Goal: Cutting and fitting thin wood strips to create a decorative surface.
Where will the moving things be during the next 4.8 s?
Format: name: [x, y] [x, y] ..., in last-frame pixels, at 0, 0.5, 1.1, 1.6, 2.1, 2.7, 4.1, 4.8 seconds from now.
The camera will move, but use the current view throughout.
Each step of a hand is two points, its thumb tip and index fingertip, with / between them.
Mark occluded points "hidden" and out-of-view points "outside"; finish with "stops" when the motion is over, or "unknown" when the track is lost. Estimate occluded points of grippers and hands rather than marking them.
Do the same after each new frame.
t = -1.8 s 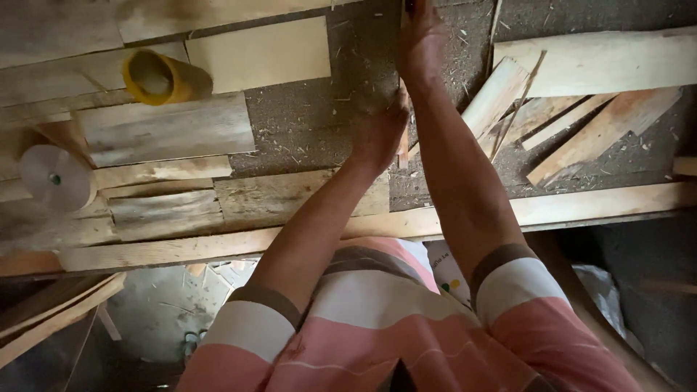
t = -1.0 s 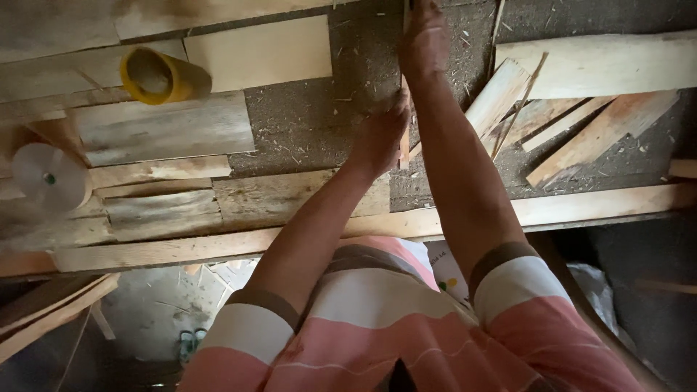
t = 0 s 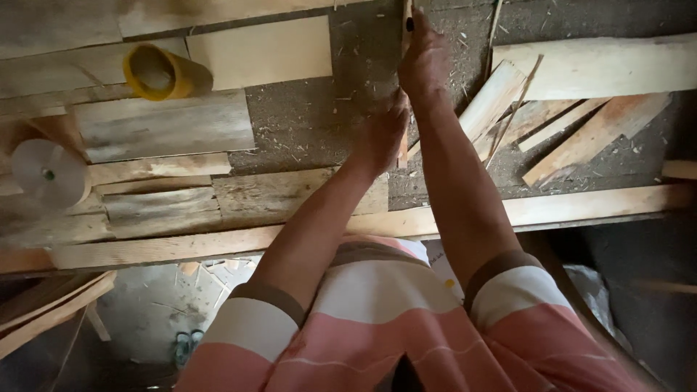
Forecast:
red utility knife: [411, 25] [409, 42] [410, 67] [411, 80] [408, 95] [407, 124] [402, 88] [402, 103]
long narrow wood strip: [404, 87] [404, 76] [405, 78] [405, 74] [403, 77] [403, 78] [396, 74] [400, 80]
left hand: [396, 141]/[405, 98] [395, 146]/[406, 106] [387, 135]/[406, 95] [402, 119]/[408, 95] [398, 111]/[401, 77] [400, 127]/[405, 92] [398, 120]/[406, 99] [397, 115]/[403, 91]
right hand: [417, 42]/[415, 9] [410, 67]/[416, 27] [411, 79]/[414, 52] [409, 91]/[415, 67] [416, 106]/[411, 82] [413, 140]/[409, 119] [404, 94]/[408, 79] [408, 111]/[407, 98]

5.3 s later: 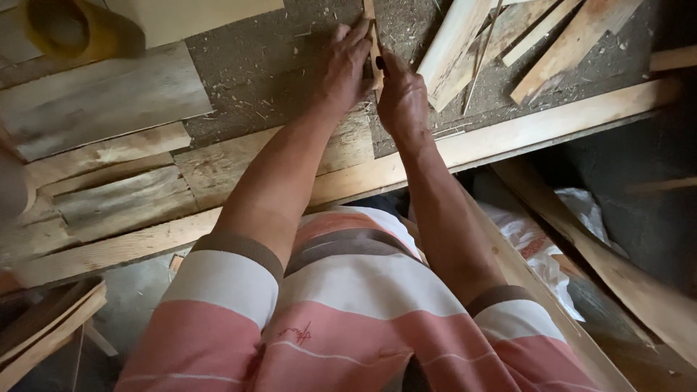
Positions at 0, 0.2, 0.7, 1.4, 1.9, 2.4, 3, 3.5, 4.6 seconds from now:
red utility knife: [380, 61] [383, 66] [386, 93] [391, 124] [400, 140] [379, 21] [375, 44] [384, 65] [423, 105]
long narrow wood strip: [371, 24] [374, 28] [377, 45] [378, 45] [371, 26] [369, 25] [368, 29] [375, 29] [368, 14]
left hand: [378, 80]/[373, 32] [377, 79]/[374, 29] [378, 76]/[369, 37] [377, 74]/[372, 30] [374, 75]/[369, 38] [369, 64]/[376, 35] [371, 57]/[368, 20] [366, 58]/[372, 29] [369, 71]/[368, 35]
right hand: [394, 72]/[383, 43] [399, 79]/[387, 53] [397, 105]/[389, 83] [401, 147]/[393, 121] [409, 151]/[403, 133] [386, 31]/[386, 7] [387, 54]/[379, 29] [398, 78]/[387, 49] [415, 140]/[411, 109]

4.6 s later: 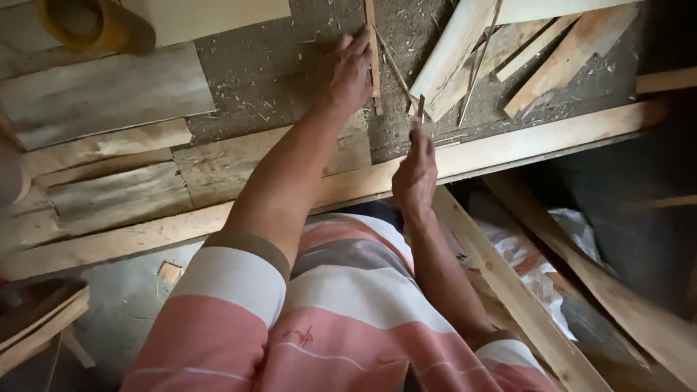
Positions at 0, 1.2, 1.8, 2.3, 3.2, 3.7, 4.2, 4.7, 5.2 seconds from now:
red utility knife: [420, 120] [390, 93] stops
long narrow wood strip: [371, 33] [369, 26] [356, 39] [230, 159] [229, 146] [232, 143] [251, 137] [249, 140] [252, 135]
left hand: [370, 86]/[370, 52] [201, 188]/[178, 172] [194, 186]/[154, 171] [213, 194]/[184, 176] [209, 190]/[184, 172] [209, 187]/[188, 173] [205, 189]/[181, 171] [206, 190]/[184, 174] [222, 186]/[196, 169]
right hand: [412, 152]/[410, 123] [369, 72]/[384, 81] [381, 113]/[379, 103] [294, 151]/[289, 143] [288, 129]/[285, 126] [297, 124]/[292, 116] [344, 108]/[343, 104] [342, 111]/[340, 110] [338, 111]/[335, 111]

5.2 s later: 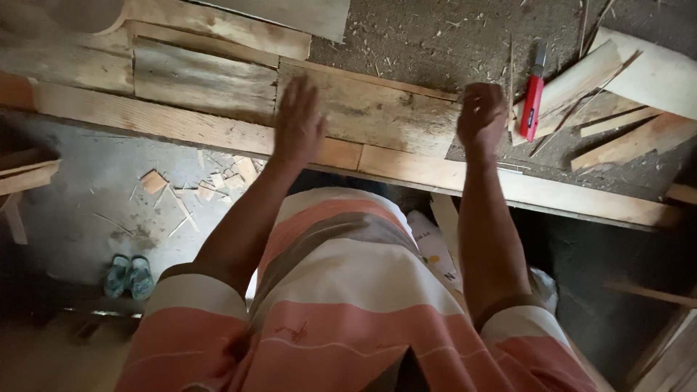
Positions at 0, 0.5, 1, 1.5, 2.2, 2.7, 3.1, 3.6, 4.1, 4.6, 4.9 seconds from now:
red utility knife: [534, 97] [534, 97] [534, 97] [534, 97] [534, 97] [534, 97] [534, 97] [534, 97] [543, 74] [570, 74] [454, 80]
left hand: [324, 113]/[314, 86] [358, 125]/[345, 80] [353, 122]/[344, 82] [324, 99]/[307, 62] [309, 81]/[296, 28] [308, 78]/[294, 25] [300, 62]/[300, 27] [296, 53]/[300, 25] [288, 52]/[293, 30] [285, 48]/[294, 27] [295, 51]/[302, 29]
right hand: [468, 92]/[464, 91] [380, 126]/[399, 82] [378, 126]/[399, 83] [377, 125]/[397, 82] [388, 123]/[407, 80] [386, 120]/[406, 81] [386, 120]/[405, 82] [390, 119]/[412, 79] [534, 92]/[559, 83] [540, 100]/[555, 95] [428, 116]/[440, 93]

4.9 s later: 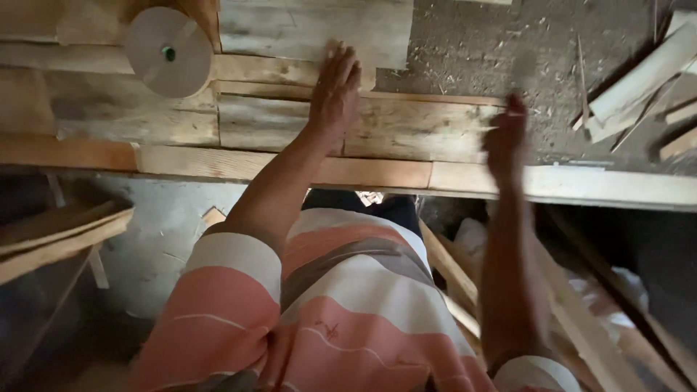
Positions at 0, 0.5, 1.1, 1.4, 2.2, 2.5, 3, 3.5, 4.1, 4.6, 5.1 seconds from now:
red utility knife: [516, 98] [367, 112] [359, 113] [362, 107] [349, 129] [350, 128] [351, 125] [354, 108] [354, 99] [350, 116] [354, 123]
right hand: [484, 134]/[496, 111] [375, 138]/[380, 99] [369, 140]/[373, 99] [377, 133]/[377, 92] [368, 149]/[364, 115] [366, 154]/[364, 118] [366, 148]/[367, 116] [370, 139]/[368, 98] [373, 116]/[366, 86] [369, 135]/[361, 104] [373, 145]/[367, 112]

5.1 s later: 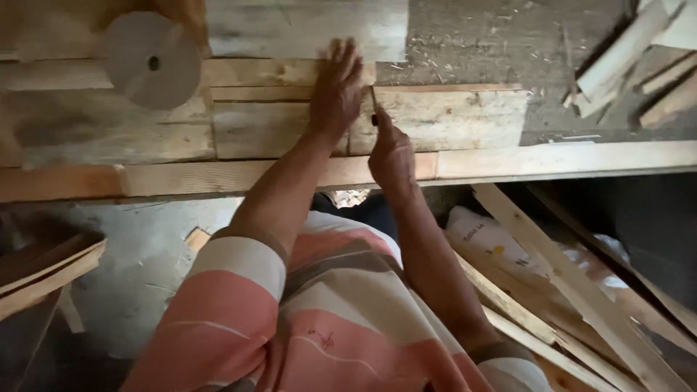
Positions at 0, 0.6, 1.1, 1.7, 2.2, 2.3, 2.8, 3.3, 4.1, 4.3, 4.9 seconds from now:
red utility knife: [376, 114] [377, 96] [373, 95] [375, 106] [380, 116] [379, 111] [372, 100] [373, 93] [402, 57] [401, 54] [395, 44]
left hand: [367, 87]/[362, 61] [363, 82]/[366, 59] [359, 79]/[365, 60] [357, 76]/[363, 59] [354, 86]/[359, 64] [350, 88]/[363, 65] [358, 85]/[360, 60] [353, 82]/[361, 61] stops
right hand: [386, 139]/[379, 105] [382, 124]/[381, 86] [381, 125]/[378, 80] [385, 125]/[375, 94] [382, 141]/[381, 107] [381, 135]/[382, 101] [374, 126]/[376, 87] [384, 126]/[378, 85] [367, 77]/[376, 74] [368, 74]/[377, 77] [370, 68]/[383, 65]

